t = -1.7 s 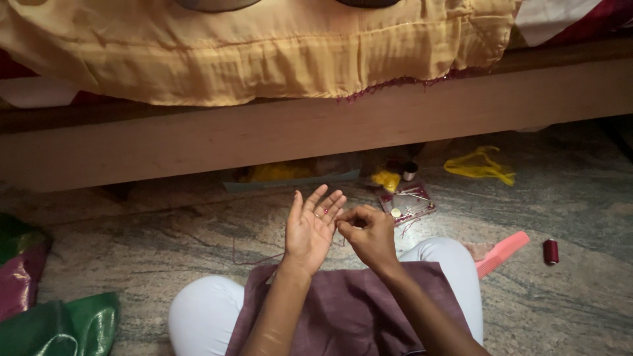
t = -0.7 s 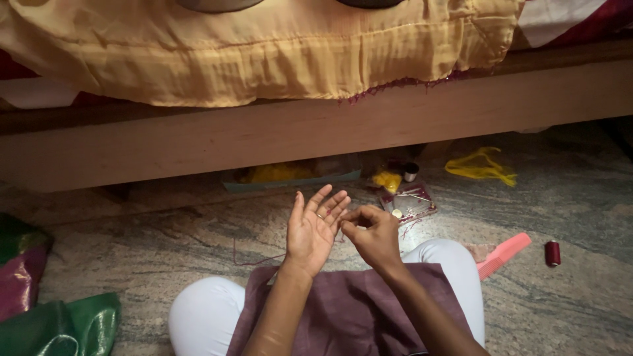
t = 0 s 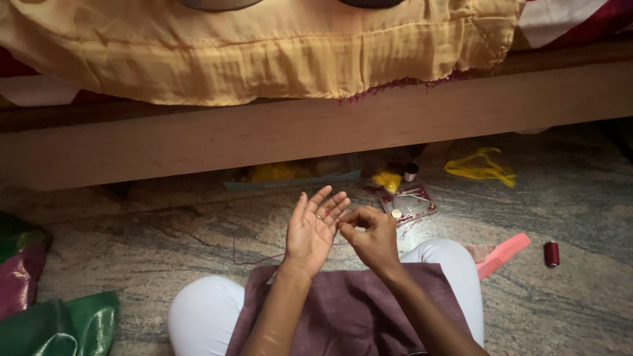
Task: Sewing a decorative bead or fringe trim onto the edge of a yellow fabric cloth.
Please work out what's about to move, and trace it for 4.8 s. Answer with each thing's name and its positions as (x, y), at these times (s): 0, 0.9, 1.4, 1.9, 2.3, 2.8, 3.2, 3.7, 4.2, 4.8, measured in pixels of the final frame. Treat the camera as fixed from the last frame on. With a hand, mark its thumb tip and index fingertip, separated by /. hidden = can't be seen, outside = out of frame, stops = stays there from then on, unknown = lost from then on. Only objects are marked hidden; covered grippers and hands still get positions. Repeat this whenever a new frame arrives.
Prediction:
sewing needle with maroon thread: (336, 222) (338, 222) (337, 217) (355, 155) (341, 137) (340, 125) (342, 123) (339, 122) stops
left hand: (301, 194)/(330, 188) (324, 209)/(327, 188) (315, 199)/(329, 189) (317, 130)/(318, 126) (323, 107)/(325, 105) (331, 107)/(331, 112) (329, 104)/(334, 111) stops
right hand: (344, 225)/(342, 222) (345, 224)/(344, 219) (342, 222)/(343, 217) (357, 157)/(356, 152) (345, 141)/(343, 134) (342, 128)/(343, 125) (343, 126)/(346, 123) (343, 123)/(345, 121) stops

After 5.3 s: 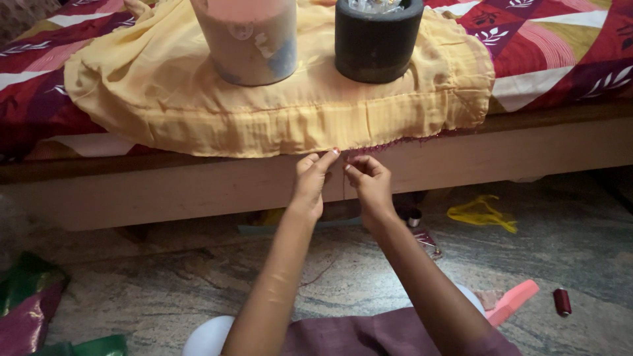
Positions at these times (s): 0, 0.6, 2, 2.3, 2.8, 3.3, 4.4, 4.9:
sewing needle with maroon thread: (345, 163) (340, 161) (396, 228) (452, 272) (502, 306) (530, 319) (434, 217) (362, 196)
left hand: (334, 151)/(337, 154) (334, 150)/(336, 154) (337, 183)/(342, 180) (332, 174)/(335, 171) (330, 172)/(332, 172) (334, 170)/(334, 169) (342, 186)/(346, 176) (347, 194)/(356, 184)
right hand: (346, 166)/(347, 163) (342, 163)/(345, 162) (400, 229)/(396, 230) (456, 269)/(456, 269) (511, 301)/(515, 302) (542, 315)/(547, 319) (437, 218)/(438, 213) (370, 199)/(366, 193)

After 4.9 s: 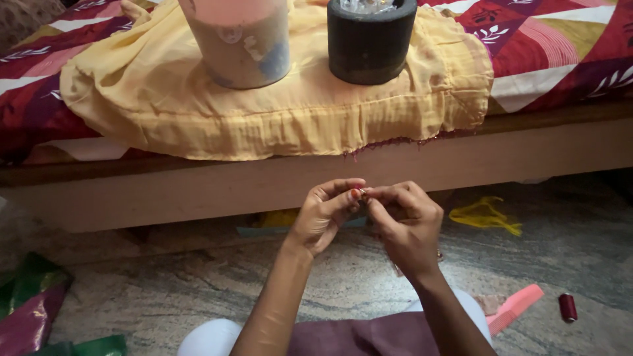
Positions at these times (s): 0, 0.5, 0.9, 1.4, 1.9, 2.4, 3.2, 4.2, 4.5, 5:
sewing needle with maroon thread: (366, 196) (365, 196) (365, 198) (365, 198) (364, 200) (365, 202) (354, 181) (345, 169) stops
left hand: (351, 193)/(360, 184) (352, 197)/(360, 188) (353, 197)/(360, 190) (353, 197)/(360, 192) (353, 198)/(360, 190) (353, 200)/(360, 193) (334, 157)/(333, 164) (335, 155)/(332, 170) (335, 156)/(336, 166) (335, 156)/(337, 165)
right hand: (374, 199)/(370, 192) (373, 201)/(370, 195) (374, 203)/(369, 196) (372, 204)/(368, 197) (371, 203)/(368, 196) (370, 205)/(367, 197) (359, 185)/(358, 177) (348, 172)/(350, 168) stops

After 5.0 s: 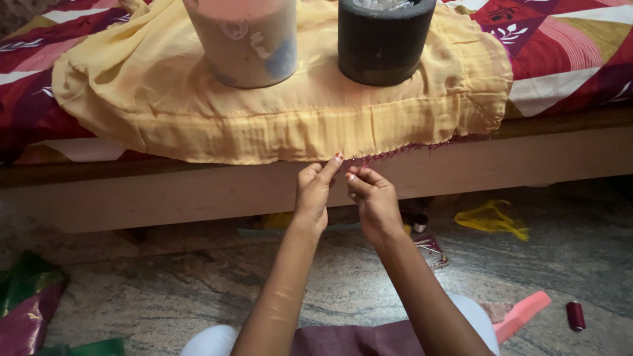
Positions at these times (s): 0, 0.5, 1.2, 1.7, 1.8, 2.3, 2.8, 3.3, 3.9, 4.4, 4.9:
sewing needle with maroon thread: (347, 172) (348, 172) (345, 172) (342, 170) (342, 169) (343, 167) (342, 170) (349, 170) (349, 169) (344, 164) (349, 148)
left hand: (338, 157)/(340, 166) (338, 156)/(338, 167) (338, 156)/(339, 163) (336, 155)/(336, 159) (336, 155)/(337, 160) (337, 156)/(339, 161) (335, 155)/(338, 160) (338, 156)/(340, 164) (338, 156)/(342, 163) (338, 157)/(341, 163) (340, 155)/(346, 155)
right hand: (350, 176)/(351, 171) (350, 176)/(352, 171) (347, 176)/(348, 171) (346, 173)/(347, 170) (345, 172)/(346, 169) (346, 171)/(348, 168) (346, 174)/(352, 168) (350, 176)/(347, 169) (350, 172)/(346, 165) (348, 167)/(363, 158) (353, 147)/(356, 147)

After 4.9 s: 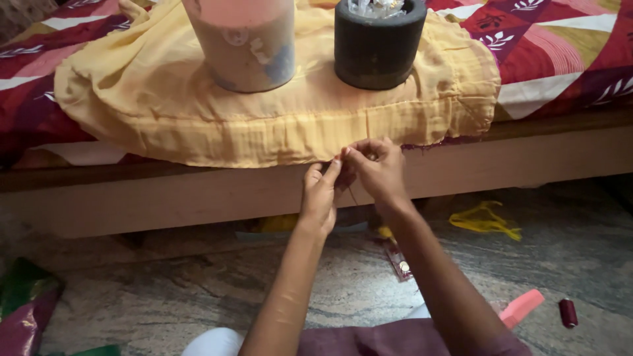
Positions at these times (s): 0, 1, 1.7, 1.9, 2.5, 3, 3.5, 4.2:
sewing needle with maroon thread: (345, 150) (349, 144) (355, 143) (359, 140) (354, 139) (356, 139) (350, 147) (351, 144)
left hand: (337, 157)/(343, 157) (339, 152)/(346, 152) (346, 152)/(355, 150) (345, 150)/(345, 155) (344, 153)/(352, 154) stops
right hand: (349, 149)/(352, 150) (352, 148)/(353, 148) (359, 143)/(356, 143) (356, 144)/(353, 146) (356, 135)/(355, 141) (361, 134)/(358, 138) (352, 149)/(355, 143) (354, 144)/(355, 142)

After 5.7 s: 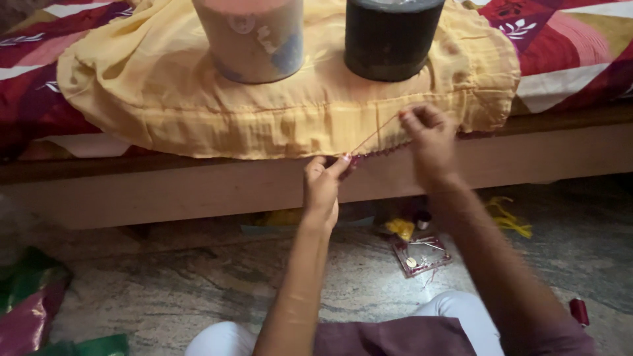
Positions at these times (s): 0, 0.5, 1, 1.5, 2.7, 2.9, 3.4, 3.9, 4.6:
sewing needle with maroon thread: (401, 115) (375, 136) (399, 216) (480, 273) (501, 313) (490, 269) (397, 166) (369, 168) (363, 167)
left hand: (345, 155)/(348, 154) (343, 175)/(347, 173) (342, 177)/(347, 174) (349, 165)/(351, 165) (351, 163)/(349, 164) (352, 171)/(354, 166) (363, 189)/(358, 192) (360, 190)/(356, 189) (358, 185)/(357, 179)
right hand: (393, 119)/(394, 123) (389, 128)/(388, 129) (401, 218)/(399, 220) (485, 269)/(484, 270) (510, 307)/(514, 308) (491, 270)/(493, 265) (403, 170)/(400, 166) (373, 171)/(374, 166) (369, 167)/(368, 164)

